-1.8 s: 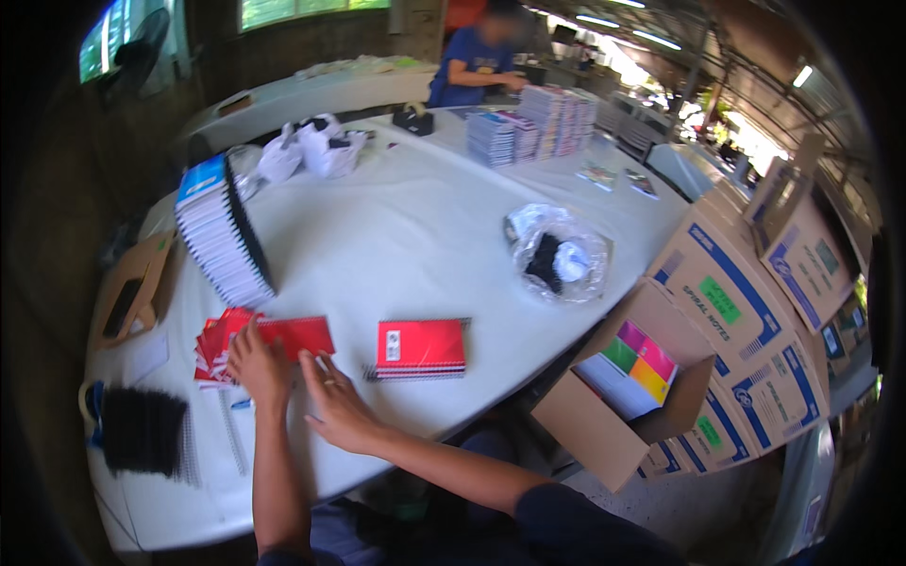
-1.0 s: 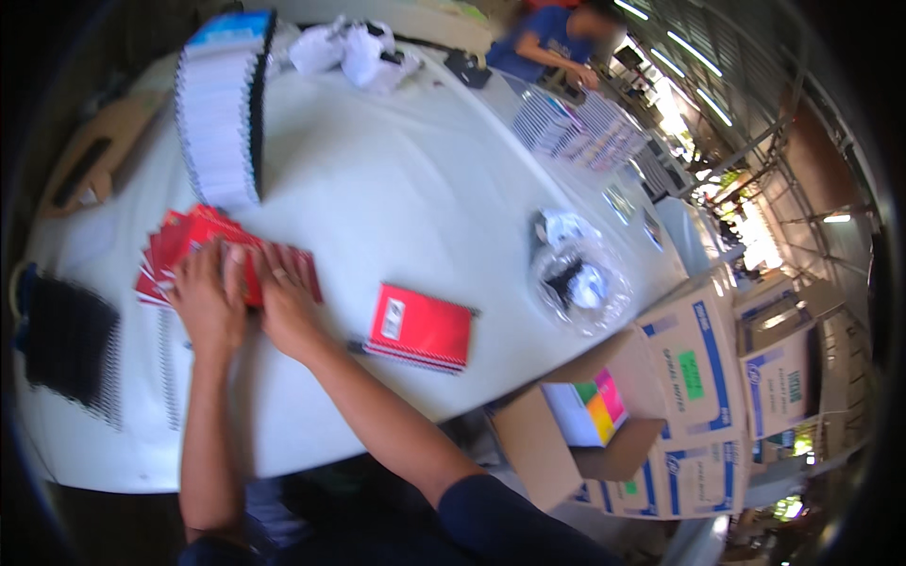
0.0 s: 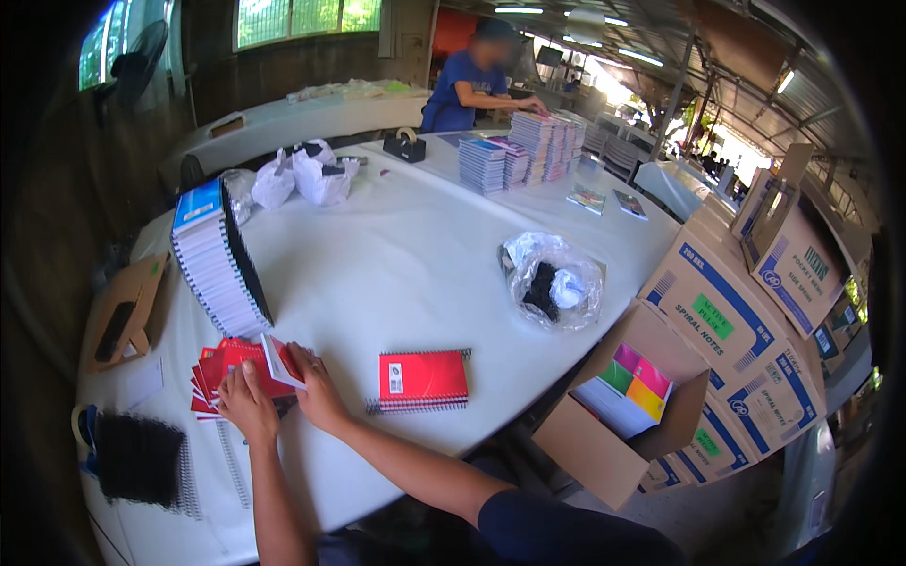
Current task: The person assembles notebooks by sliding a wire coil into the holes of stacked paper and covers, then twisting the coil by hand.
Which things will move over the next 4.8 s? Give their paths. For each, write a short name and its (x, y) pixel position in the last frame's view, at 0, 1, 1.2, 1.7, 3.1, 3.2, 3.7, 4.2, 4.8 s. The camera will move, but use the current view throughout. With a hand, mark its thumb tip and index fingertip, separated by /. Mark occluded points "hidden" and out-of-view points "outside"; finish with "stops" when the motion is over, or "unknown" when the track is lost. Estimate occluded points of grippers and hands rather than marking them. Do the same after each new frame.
red notebook: (280, 362) (343, 458) (340, 457) (332, 458) (329, 455) (320, 452) (343, 447) stops
black wire coil: (232, 464) (232, 464) (232, 464) (223, 441) hidden hidden (286, 452) (284, 446) (267, 451)
left hand: (247, 366)/(245, 364) (325, 466)/(317, 456) (323, 467)/(312, 455) (238, 448)/(217, 430) (212, 435)/(210, 431) (219, 439)/(225, 437) (279, 454)/(285, 464) (280, 448)/(280, 462) (286, 456)/(272, 444)
right hand: (298, 376)/(295, 342) (365, 461)/(362, 445) (354, 467)/(342, 437) (355, 465)/(329, 447) (348, 462)/(325, 442) (345, 463)/(323, 440) (357, 451)/(343, 435) stops

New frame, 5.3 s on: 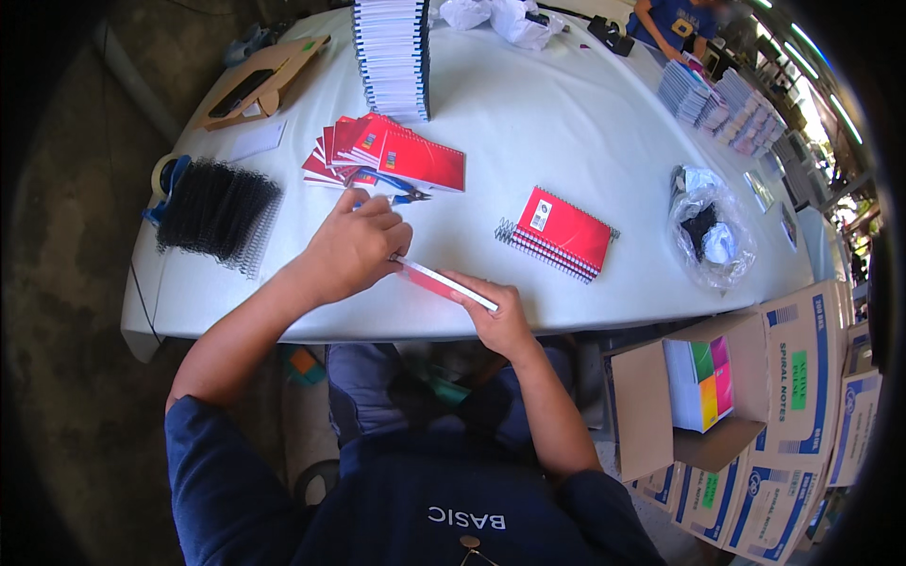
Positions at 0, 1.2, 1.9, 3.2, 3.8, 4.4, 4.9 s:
red notebook: (446, 286) (418, 319) (443, 329) (459, 289) (464, 291) (587, 230) (568, 223)
black wire coil: (395, 259) (341, 278) hidden (394, 248) (387, 257) (605, 211) (581, 202)
left hand: (382, 279)/(399, 239) (425, 407)/(423, 342) (444, 363)/(427, 281) (465, 303)/(475, 287) (462, 305)/(484, 264) (551, 252)/(567, 227) (536, 210)/(524, 197)
right hand: (458, 297)/(446, 273) (435, 319)/(422, 302) (427, 323)/(416, 291) (436, 297)/(433, 284) (437, 301)/(434, 289) (634, 258)/(630, 243) (624, 241)/(605, 237)

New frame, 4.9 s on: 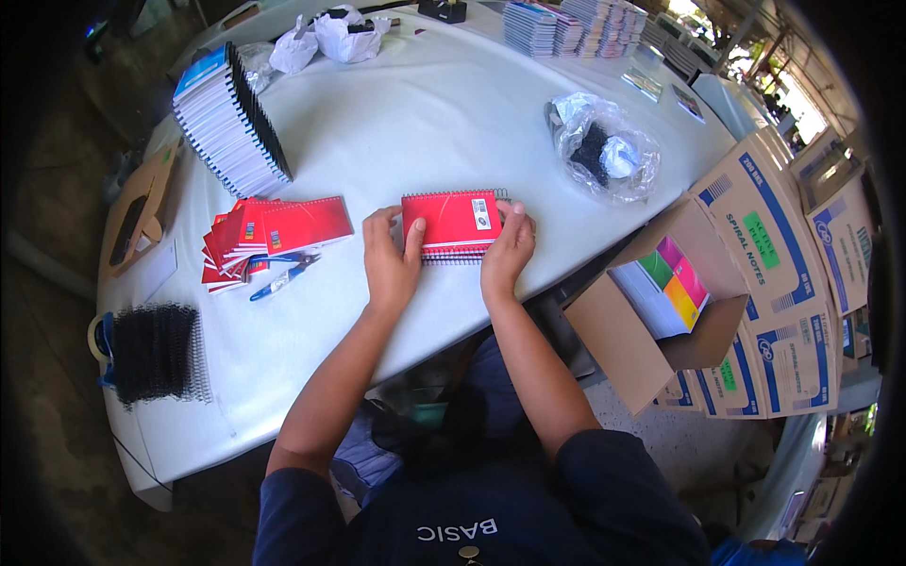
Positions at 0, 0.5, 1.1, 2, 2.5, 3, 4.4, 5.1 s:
red notebook: (307, 224) (307, 224) (303, 231) (370, 310) (365, 313) (367, 309) (348, 323) (348, 376)
black wire coil: hidden hidden hidden hidden (206, 332) (263, 312) (295, 326) (277, 363)
left hand: (417, 220)/(401, 213) (411, 217)/(403, 208) (301, 258)/(310, 231) (281, 328)/(269, 306) (221, 336)/(208, 341) (250, 318)/(258, 325) (309, 340)/(299, 315) (377, 433)/(329, 386)
right hand: (516, 206)/(498, 209) (511, 208)/(501, 212) (444, 253)/(431, 243) (383, 317)/(368, 300) (378, 317)/(365, 300) (381, 309)/(365, 293) (368, 328)/(346, 312) (375, 377)/(335, 361)

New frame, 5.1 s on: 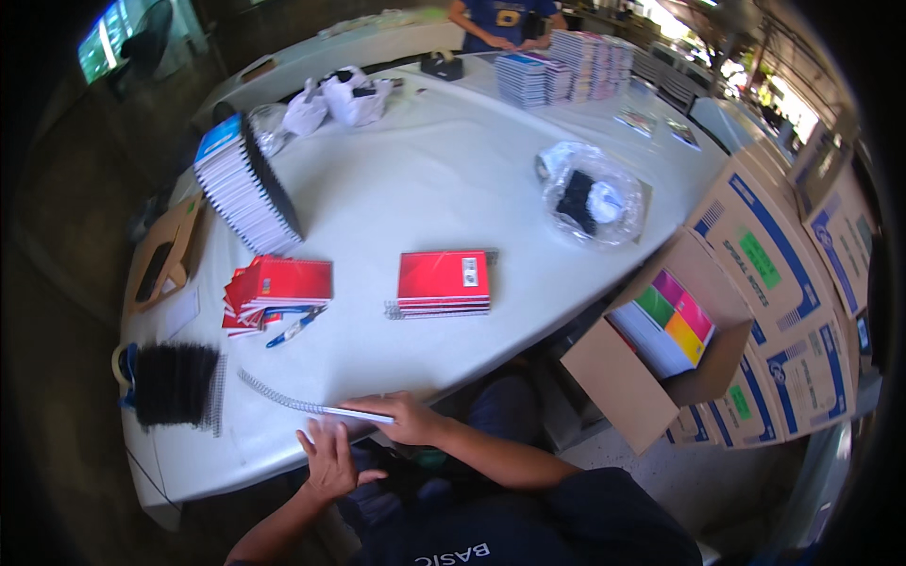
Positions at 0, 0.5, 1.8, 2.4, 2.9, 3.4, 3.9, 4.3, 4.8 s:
red notebook: (351, 416) (362, 426) (369, 391) (376, 391) (449, 270) stops
red notebook: (294, 279) (294, 279) (294, 279) (294, 279) (294, 279) (289, 277) (377, 367) stops
black wire coil: (290, 402) (267, 411) (286, 395) (290, 411) (443, 292) (441, 300) stops
left hand: (379, 472)/(335, 425) (384, 447)/(318, 389) (372, 389)/(369, 369) (380, 396)/(374, 373) (418, 294)/(401, 266) (353, 279)/(334, 246) (355, 399)/(358, 365) (292, 369)/(284, 349) (219, 360)/(212, 364)
right hand: (376, 419)/(339, 402) (371, 425)/(342, 409) (361, 400)/(354, 391) (369, 397)/(359, 379) (489, 289)/(486, 261) (491, 293)/(513, 259) (393, 342)/(376, 333) (382, 368)/(369, 353) (385, 369)/(373, 361)

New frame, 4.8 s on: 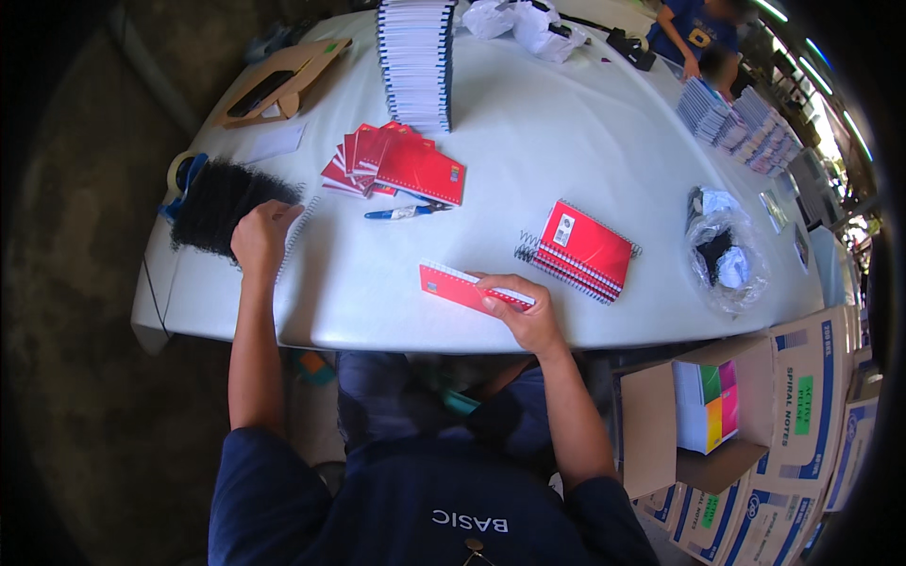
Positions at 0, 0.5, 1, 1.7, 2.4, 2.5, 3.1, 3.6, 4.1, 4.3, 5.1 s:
red notebook: (474, 290) (473, 282) (469, 288) (435, 329) (442, 340) (453, 335) (415, 290) (460, 305) (456, 307) (534, 266) (585, 237)
black wire coil: (293, 212) (409, 261) (383, 252) (362, 275) (375, 282) (390, 269) (409, 271) (378, 273) (372, 286) (553, 241) (598, 216)
left hand: (295, 207)/(283, 209) (405, 251)/(394, 285) (412, 261)/(408, 242) (419, 381)/(401, 303) (444, 379)/(430, 298) (456, 386)/(431, 290) (481, 352)/(487, 308) (460, 318)/(471, 298) (468, 317)/(461, 302) (498, 229)/(450, 164) (550, 229)/(542, 226)
right hand: (486, 300)/(477, 286) (485, 294)/(480, 272) (483, 298)/(475, 276) (453, 338)/(437, 312) (446, 338)/(433, 310) (439, 341)/(433, 310) (445, 330)/(443, 317) (443, 314)/(439, 301) (438, 320)/(432, 308) (534, 290)/(555, 254) (619, 254)/(623, 253)

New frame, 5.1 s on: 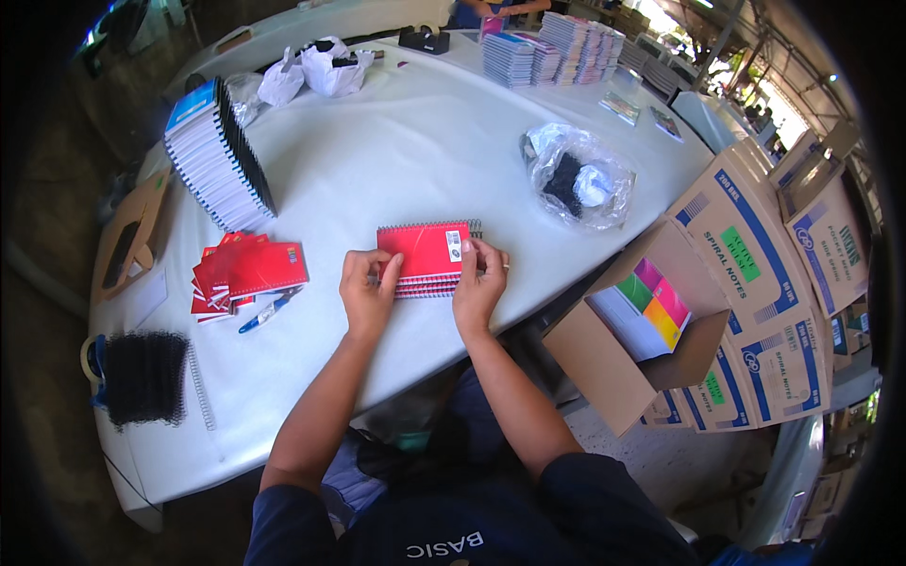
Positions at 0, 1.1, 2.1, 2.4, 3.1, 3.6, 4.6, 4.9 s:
red notebook: (268, 266) (268, 266) (274, 276) (333, 307) (355, 341) (357, 341) (365, 352) (327, 383)
black wire coil: (429, 224) (410, 223) stops
black wire coil: (200, 388) (200, 388) (200, 388) (200, 388) (184, 360) (287, 360) (310, 352) (251, 359)
left hand: (393, 259)/(385, 261) (340, 269)/(326, 253) (274, 295)/(277, 267) (304, 316)/(315, 300) (209, 356)/(193, 351) (288, 355)/(291, 362) (309, 364)/(301, 345) (341, 456)/(297, 403)
right hand: (467, 245)/(473, 240) (565, 251)/(592, 204) (642, 365)/(702, 321) (350, 352)/(319, 305) (373, 343)/(358, 325) (375, 343)/(360, 327) (378, 359)/(358, 342) (354, 393)/(320, 371)

